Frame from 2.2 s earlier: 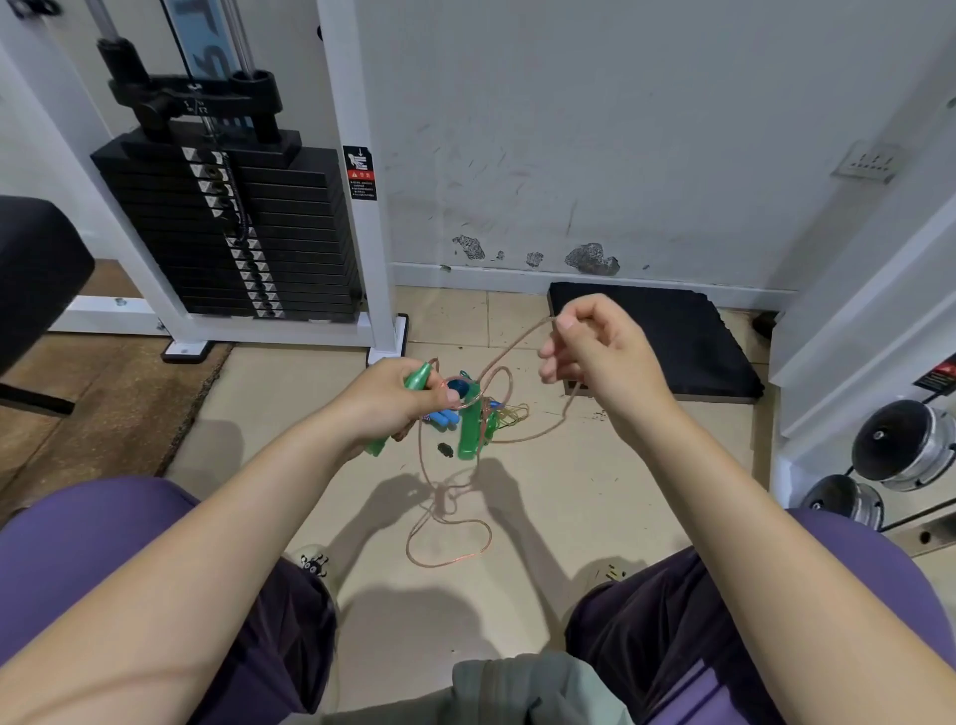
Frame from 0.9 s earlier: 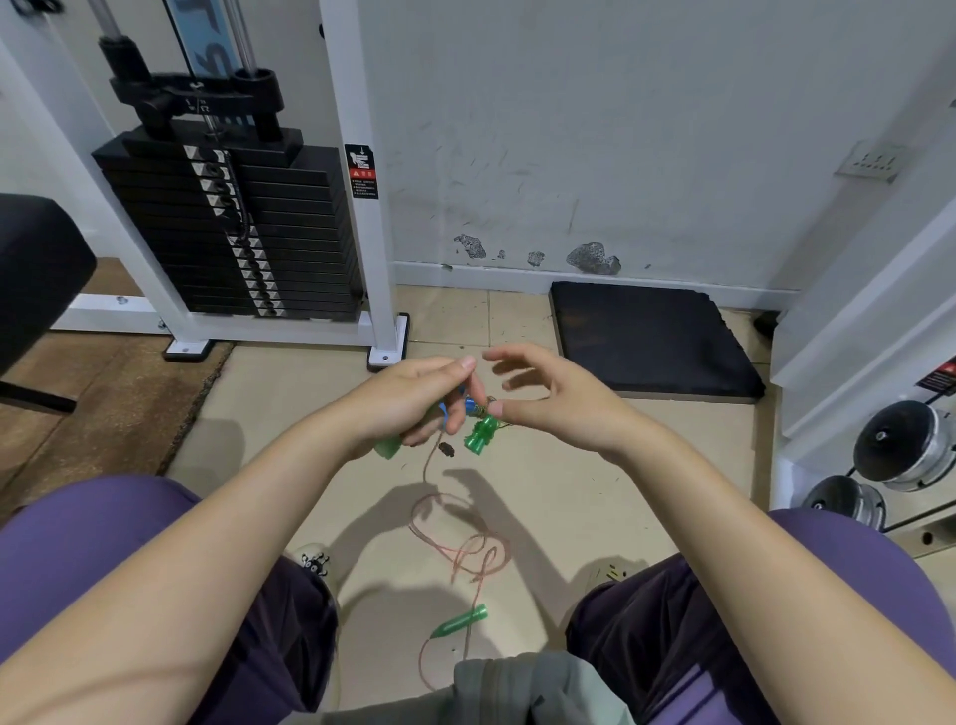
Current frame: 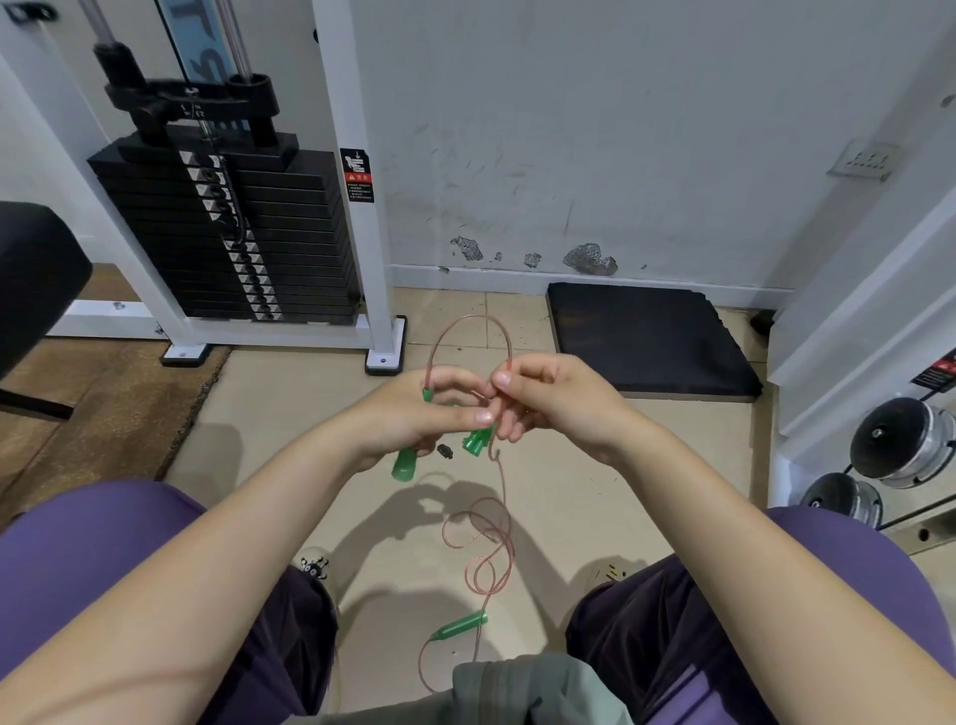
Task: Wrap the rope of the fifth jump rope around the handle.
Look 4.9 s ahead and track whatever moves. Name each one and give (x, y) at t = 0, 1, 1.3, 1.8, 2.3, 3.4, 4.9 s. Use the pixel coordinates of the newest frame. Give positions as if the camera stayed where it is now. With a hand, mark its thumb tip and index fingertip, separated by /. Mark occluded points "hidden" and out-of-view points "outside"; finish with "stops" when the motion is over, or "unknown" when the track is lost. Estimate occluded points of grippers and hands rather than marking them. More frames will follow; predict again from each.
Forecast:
pink jump rope with green handles: (456, 426) (442, 442) (438, 427) (428, 443) (431, 441) (432, 445) (431, 431)
left hand: (494, 420)/(494, 403) (482, 410)/(467, 430) (448, 393)/(443, 411) (472, 393)/(465, 413) (470, 389)/(465, 407) (474, 397)/(468, 415) (435, 387)/(425, 389)
right hand: (495, 379)/(488, 398) (474, 423)/(477, 403) (549, 341)/(554, 339) (485, 388)/(495, 382) (479, 398)/(493, 387) (472, 406)/(485, 393) (548, 322)/(546, 333)

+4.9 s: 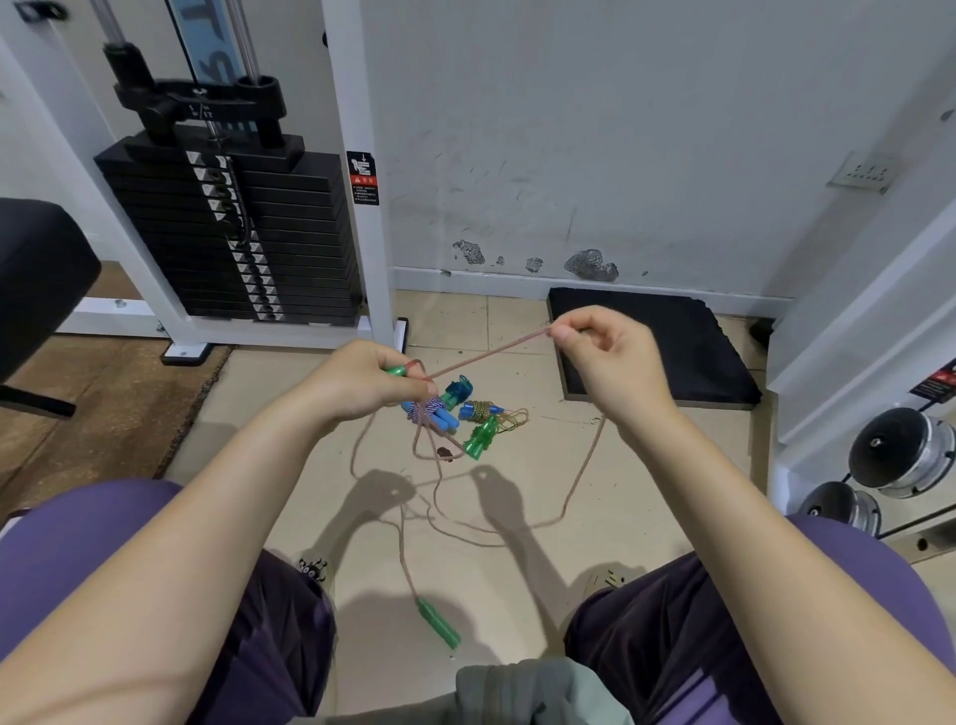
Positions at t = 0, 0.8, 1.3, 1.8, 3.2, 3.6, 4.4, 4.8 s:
pink jump rope with green handles: (436, 433) (441, 444) (451, 429) (454, 446) (447, 446) (448, 436) (429, 447) (424, 445)
left hand: (440, 390)/(430, 392) (425, 427)/(423, 419) (481, 395)/(465, 415) (461, 410)/(451, 413) (466, 421)/(461, 424) (481, 415)/(484, 397) (456, 371)/(454, 389) (477, 390)/(470, 408)
right hand: (554, 327)/(552, 338) (527, 375)/(532, 381) (539, 348)/(535, 356) (505, 400)/(513, 404) (475, 418)/(489, 415) (505, 385)/(493, 398) (503, 382)/(507, 386) (478, 408)/(484, 368)

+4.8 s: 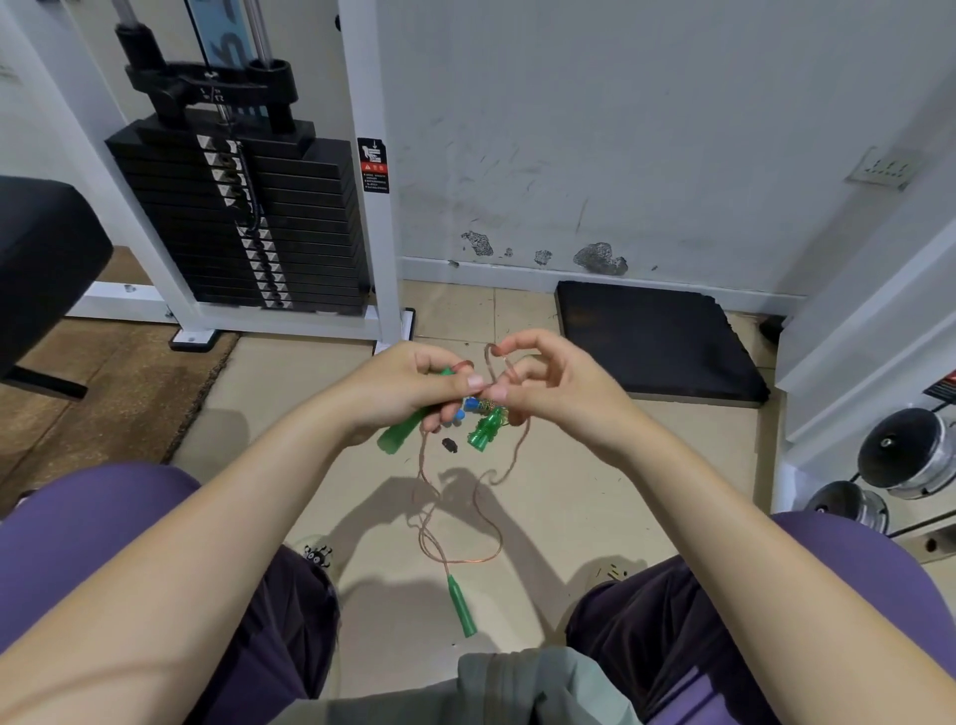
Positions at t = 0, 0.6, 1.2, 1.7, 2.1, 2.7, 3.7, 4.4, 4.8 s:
pink jump rope with green handles: (433, 433) (429, 418) (441, 416) (431, 415) (438, 411) (451, 415) (442, 422) (472, 396) (450, 320)
left hand: (488, 380)/(480, 398) (468, 352)/(474, 377) (468, 360)/(478, 392) (475, 371)/(479, 395) (475, 359)/(484, 382) (494, 372)/(491, 397) (493, 399)/(490, 403) (490, 415)/(479, 419) (456, 335)/(470, 340)
right hand: (488, 398)/(494, 358) (516, 349)/(519, 360) (520, 358)/(542, 340) (518, 358)/(539, 337) (530, 342)/(547, 332) (500, 372)/(512, 368) (533, 341)/(539, 344) (526, 361)/(535, 359) (543, 362)/(554, 353)

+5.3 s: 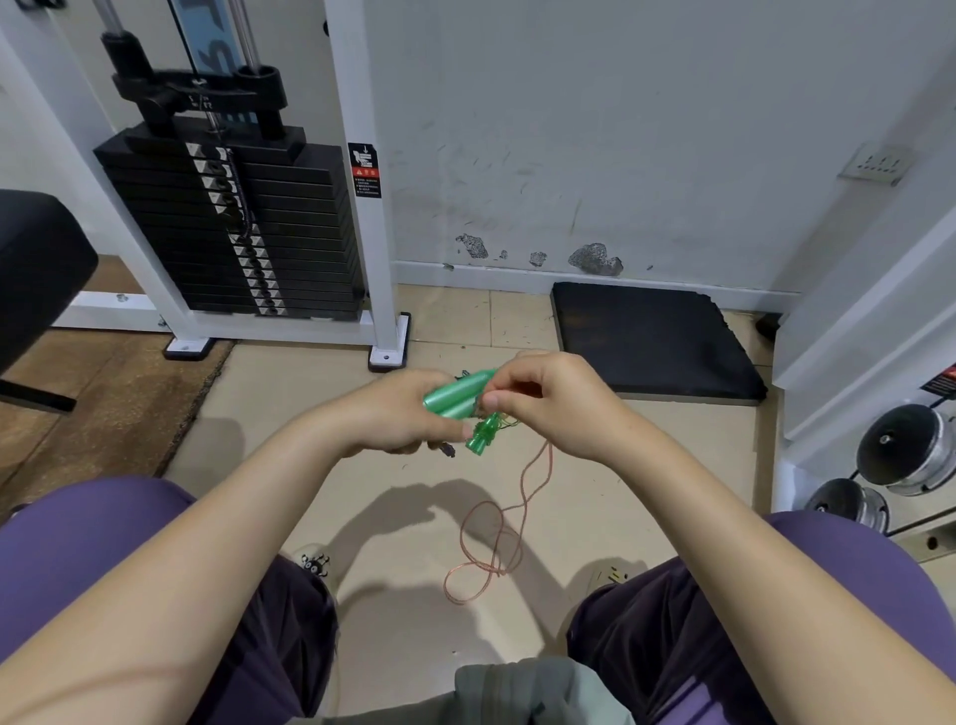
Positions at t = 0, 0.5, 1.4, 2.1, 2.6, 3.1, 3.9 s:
pink jump rope with green handles: (466, 396) (512, 434) (499, 409) (444, 301) (499, 410) (500, 409) (435, 304)
left hand: (475, 430)/(465, 418) (512, 421)/(504, 452) (500, 378)/(494, 418) (428, 304)/(437, 315) (491, 405)/(485, 423) (503, 390)/(489, 425) (418, 298)/(423, 330)
right hand: (485, 397)/(486, 403) (486, 392)/(501, 392) (495, 378)/(483, 373) (483, 397)/(474, 388) (499, 366)/(506, 383) (495, 359)/(502, 382) (466, 395)/(458, 391)

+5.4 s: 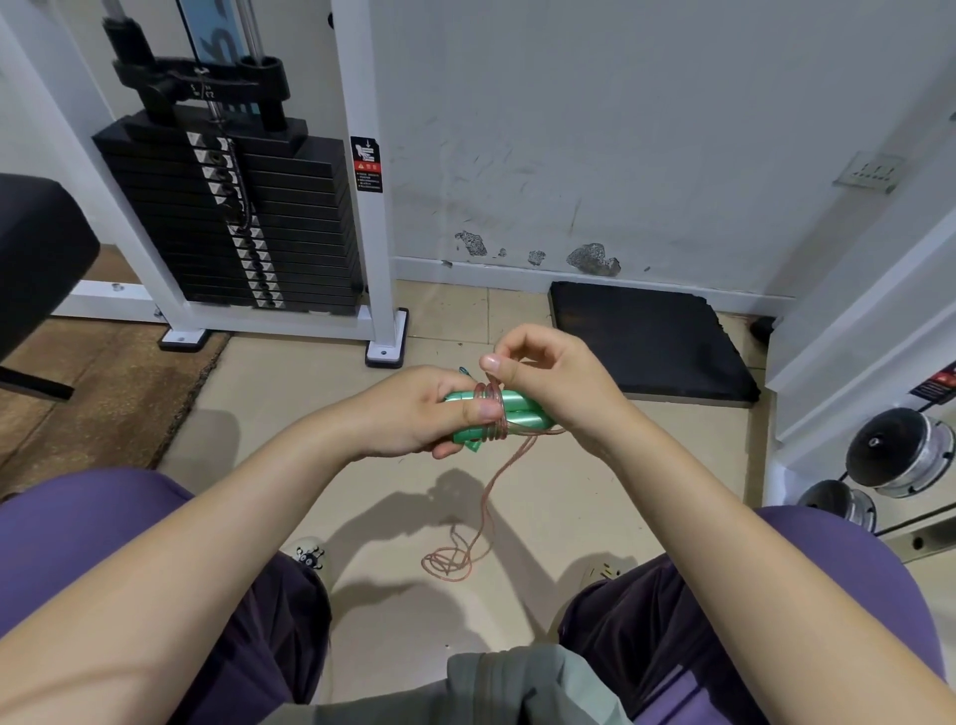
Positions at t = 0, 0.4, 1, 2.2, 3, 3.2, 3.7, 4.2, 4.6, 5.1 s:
pink jump rope with green handles: (490, 411) (471, 321) (480, 405) (474, 331) (491, 416) (493, 414) (454, 318) (447, 346) (417, 290) (429, 304)
left hand: (510, 404)/(486, 435) (460, 310)/(465, 350) (486, 396)/(460, 427) (467, 335)/(478, 350) (498, 412)/(485, 435) (500, 416)/(487, 430) (446, 310)/(455, 335) (445, 345)/(439, 361) (406, 286)/(414, 312) (421, 302)/(426, 326)
right hand: (482, 361)/(498, 370) (472, 361)/(469, 326) (497, 356)/(500, 380) (518, 319)/(470, 353) (497, 362)/(500, 385) (491, 367)/(495, 362) (483, 358)/(471, 371) (495, 361)/(501, 377) (505, 363)/(492, 381) (511, 364)/(510, 370)

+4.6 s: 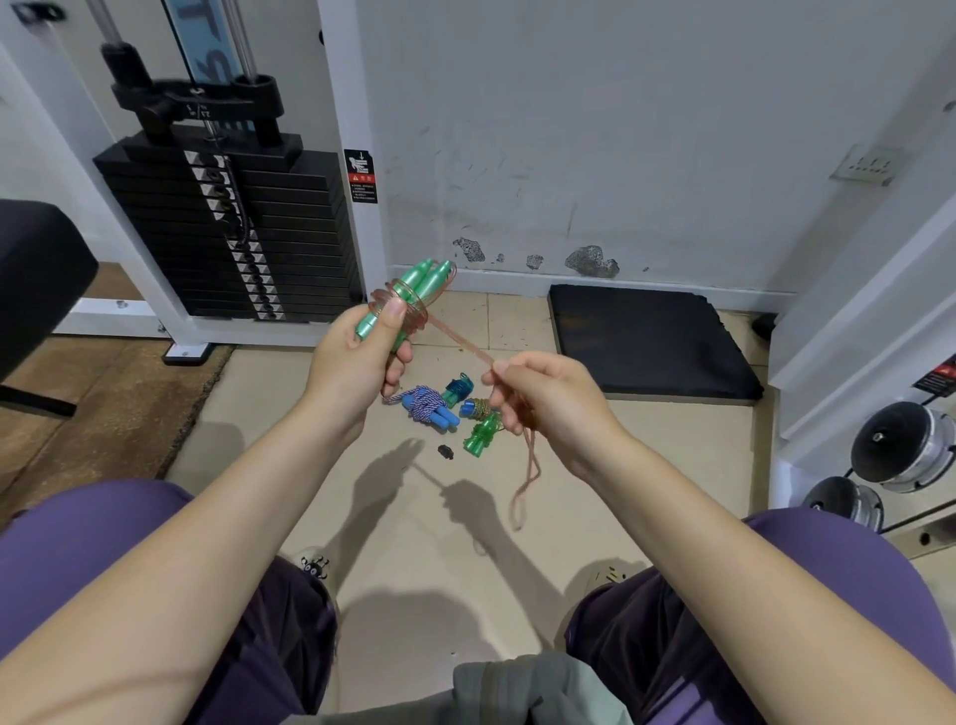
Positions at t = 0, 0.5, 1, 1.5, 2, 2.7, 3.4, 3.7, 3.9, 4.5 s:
pink jump rope with green handles: (408, 299) (420, 312) (405, 316) (480, 420) (469, 434) (456, 340) (468, 425) (473, 427) (476, 423) (461, 366)
left hand: (397, 296)/(406, 321) (412, 311)/(418, 334) (399, 310)/(403, 334) (477, 429)/(468, 433) (501, 423)/(475, 460) (470, 347)/(455, 377) (489, 433)/(471, 440) (489, 450)/(494, 431) (502, 439)/(501, 428) (465, 362)/(469, 351)
right hand: (497, 368)/(485, 387) (503, 369)/(503, 375) (463, 394)/(475, 404) (485, 373)/(498, 391) (454, 380)/(470, 398) (505, 330)/(459, 360) (476, 389)/(483, 405) (468, 392)/(485, 407) (472, 387)/(488, 394) (499, 355)/(486, 373)

